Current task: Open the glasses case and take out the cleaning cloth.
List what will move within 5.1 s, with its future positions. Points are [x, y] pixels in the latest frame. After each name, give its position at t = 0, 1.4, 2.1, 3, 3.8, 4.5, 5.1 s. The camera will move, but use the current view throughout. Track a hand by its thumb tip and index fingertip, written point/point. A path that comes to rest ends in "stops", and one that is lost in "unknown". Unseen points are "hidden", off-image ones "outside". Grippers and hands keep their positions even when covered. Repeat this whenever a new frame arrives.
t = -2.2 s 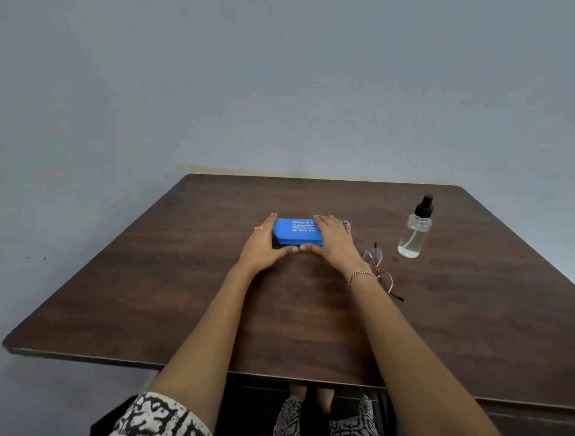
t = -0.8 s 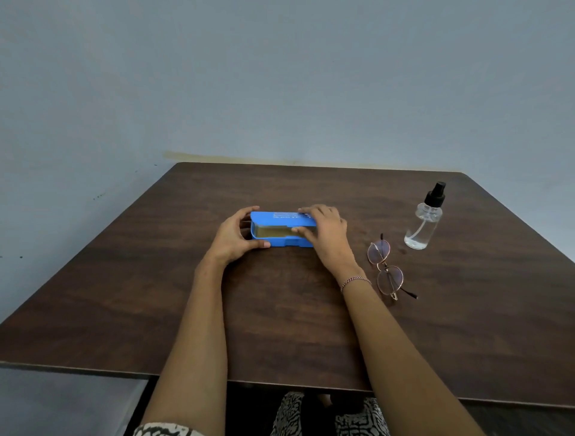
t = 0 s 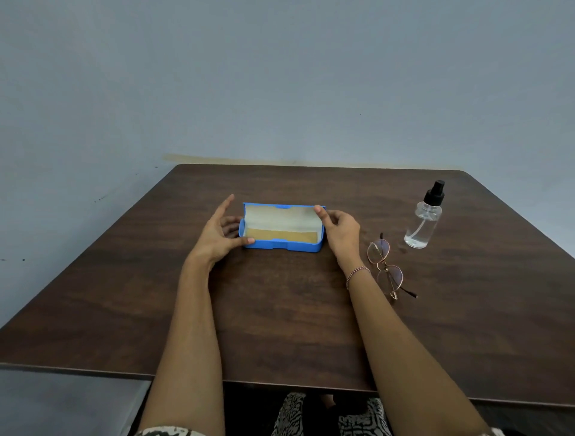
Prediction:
yellow cleaning cloth: [282, 236] [287, 231] [286, 231] [296, 227] [314, 249] [292, 238] [303, 239]
left hand: [255, 244]/[236, 197] [246, 228]/[250, 224] [255, 222]/[255, 220] [259, 222]/[258, 227] [304, 238]/[303, 242] [280, 224]/[268, 222] [298, 234]/[293, 212]
right hand: [316, 204]/[317, 220] [328, 225]/[327, 219] [315, 223]/[321, 227] [331, 216]/[336, 212] [311, 230]/[321, 216] [310, 230]/[309, 232] [310, 238]/[310, 222]

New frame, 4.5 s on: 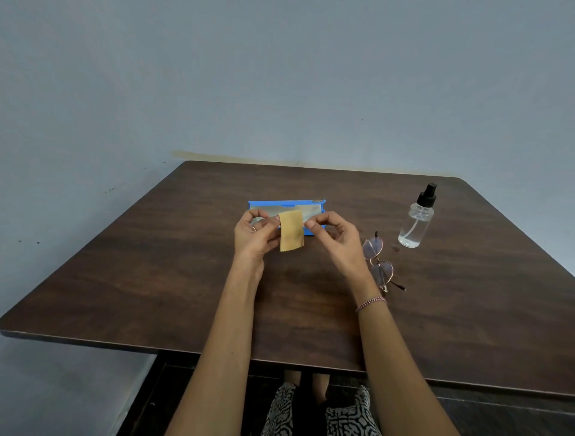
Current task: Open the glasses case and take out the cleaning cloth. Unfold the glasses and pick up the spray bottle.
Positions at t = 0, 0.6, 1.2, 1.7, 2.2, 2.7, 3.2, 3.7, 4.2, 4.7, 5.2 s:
yellow cleaning cloth: [291, 230] [301, 231] [305, 243] [309, 244] [306, 258] stops
left hand: [280, 218]/[269, 215] [297, 228]/[293, 208] [297, 238]/[295, 229] [299, 243]/[295, 233] [301, 256]/[293, 241] [305, 237]/[301, 235] [358, 250]/[355, 249] [364, 254]/[361, 254] [398, 260]/[383, 254] [388, 264]/[376, 253] [393, 289]/[388, 286]
right hand: [308, 224]/[307, 225] [308, 232]/[308, 217] [311, 242]/[309, 229] [314, 238]/[314, 226] [310, 256]/[316, 239] [324, 232]/[325, 224] [400, 238]/[399, 234] [395, 256]/[392, 251] [387, 265]/[380, 256] [388, 256]/[385, 252] [384, 254]/[380, 254]

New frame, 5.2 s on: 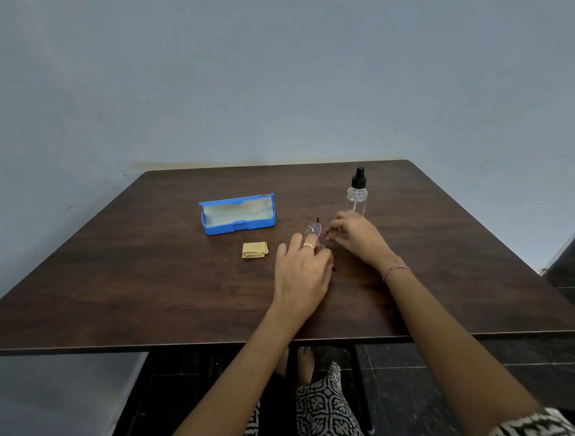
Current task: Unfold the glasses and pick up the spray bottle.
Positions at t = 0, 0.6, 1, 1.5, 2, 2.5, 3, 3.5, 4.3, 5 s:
round wire-frame glasses: [314, 236] [311, 243] [312, 240] [311, 231] [307, 222] [310, 213] [308, 220] [305, 219] [295, 216] [309, 207]
left hand: [328, 266]/[323, 263] [304, 275]/[297, 272] [292, 249]/[291, 250] [293, 236]/[289, 232] [282, 223]/[280, 222] [287, 216]/[282, 216] [284, 215]/[283, 214] [285, 213]/[282, 216] [269, 200]/[264, 192] [299, 217]/[299, 209]
right hand: [327, 236]/[324, 237] [320, 241]/[316, 240] [322, 242]/[322, 237] [326, 232]/[323, 233] [331, 214]/[331, 215] [347, 200]/[348, 202] [345, 197]/[346, 200] [347, 196]/[337, 194] [329, 219]/[332, 216] [296, 208]/[300, 204]

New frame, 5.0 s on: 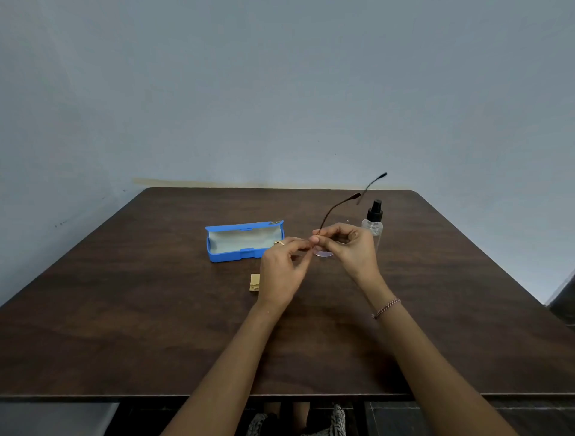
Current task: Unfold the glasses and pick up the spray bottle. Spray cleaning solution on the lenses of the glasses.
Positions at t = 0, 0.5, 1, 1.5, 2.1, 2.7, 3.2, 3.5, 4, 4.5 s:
round wire-frame glasses: [329, 243] [309, 241] [317, 230] [335, 212] [334, 213] [338, 210] [336, 210] [334, 211] [336, 214] [336, 219]
clear spray bottle with black nozzle: [372, 228] [372, 228] [372, 228] [404, 238] [357, 241] [354, 242] [355, 243] [372, 240] [389, 232] [390, 231]
left hand: [314, 250]/[314, 241] [285, 235]/[284, 234] [287, 225]/[286, 227] [305, 207]/[305, 211] [310, 203]/[307, 209] [314, 203]/[312, 205] [312, 203]/[311, 206] [311, 204]/[309, 208] [309, 207]/[306, 212] [309, 209]/[307, 214]
right hand: [312, 241]/[317, 237] [342, 228]/[341, 223] [355, 233]/[382, 193] [399, 218]/[388, 194] [340, 238]/[346, 202] [340, 241]/[344, 208] [340, 242]/[343, 209] [360, 238]/[363, 208] [378, 226]/[391, 196] [377, 226]/[402, 206]

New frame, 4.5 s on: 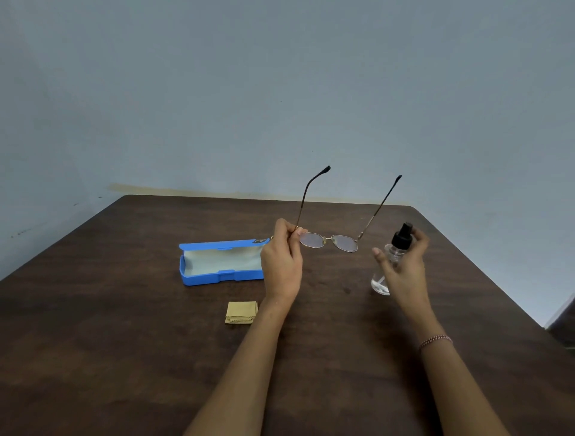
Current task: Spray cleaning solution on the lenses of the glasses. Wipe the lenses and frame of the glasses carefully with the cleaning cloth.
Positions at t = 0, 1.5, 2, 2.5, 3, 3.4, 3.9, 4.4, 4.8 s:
yellow cleaning cloth: [241, 312] [241, 312] [241, 312] [227, 319] [279, 293] [312, 237] [305, 240] [295, 248] [300, 248]
round wire-frame glasses: [328, 240] [311, 248] [294, 240] [243, 228] [272, 232] [313, 235] [315, 235] [313, 239] [314, 245]
clear spray bottle with black nozzle: [392, 261] [383, 274] stops
left hand: [298, 227]/[296, 233] [281, 257]/[302, 235] [265, 251]/[288, 230] [211, 242]/[237, 217] [250, 242]/[264, 223] [309, 248]/[310, 229] [308, 256]/[313, 232] [311, 266]/[315, 247] [314, 266]/[316, 244]
right hand: [374, 249]/[403, 227] [355, 214]/[346, 213] [340, 212]/[341, 201] [234, 315]/[231, 303] [288, 289]/[283, 282] [320, 245]/[317, 232] [313, 251]/[304, 233] [313, 253]/[296, 236] [320, 253]/[302, 234]

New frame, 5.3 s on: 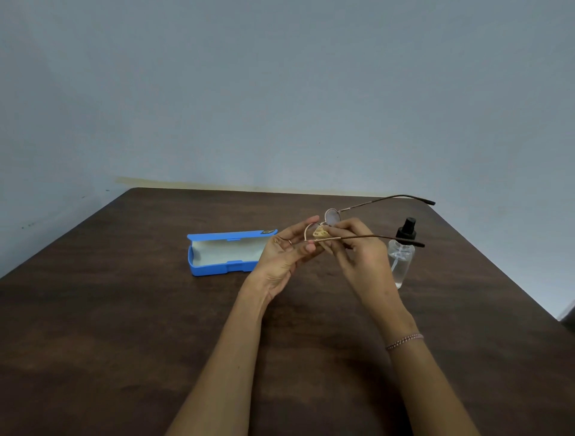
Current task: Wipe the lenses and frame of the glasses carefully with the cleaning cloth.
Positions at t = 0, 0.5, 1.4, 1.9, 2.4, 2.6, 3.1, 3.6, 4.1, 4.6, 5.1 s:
yellow cleaning cloth: [321, 232] [328, 229] [321, 234] [312, 242] [319, 234] [308, 233] [319, 230] [313, 230] [309, 235] [309, 236] [318, 234]
round wire-frame glasses: [324, 224] [333, 225] [323, 225] [308, 217] [317, 221] [320, 225] [324, 239] [324, 224] [318, 218] [317, 219] [310, 218]
left hand: [324, 252]/[324, 222] [329, 258]/[331, 228] [326, 248]/[324, 222] [309, 237]/[307, 212] [316, 241]/[317, 216] [318, 245]/[321, 220] [325, 252]/[331, 234] [322, 247]/[324, 222] [316, 245]/[316, 216] [312, 243]/[313, 216] [294, 223]/[303, 207]
right hand: [331, 239]/[323, 224] [337, 233]/[330, 218] [324, 240]/[321, 225] [315, 246]/[311, 230] [326, 239]/[322, 228] [317, 240]/[311, 224] [332, 237]/[316, 220] [325, 239]/[314, 216] [314, 242]/[311, 226] [313, 242]/[309, 226] [331, 237]/[324, 224]

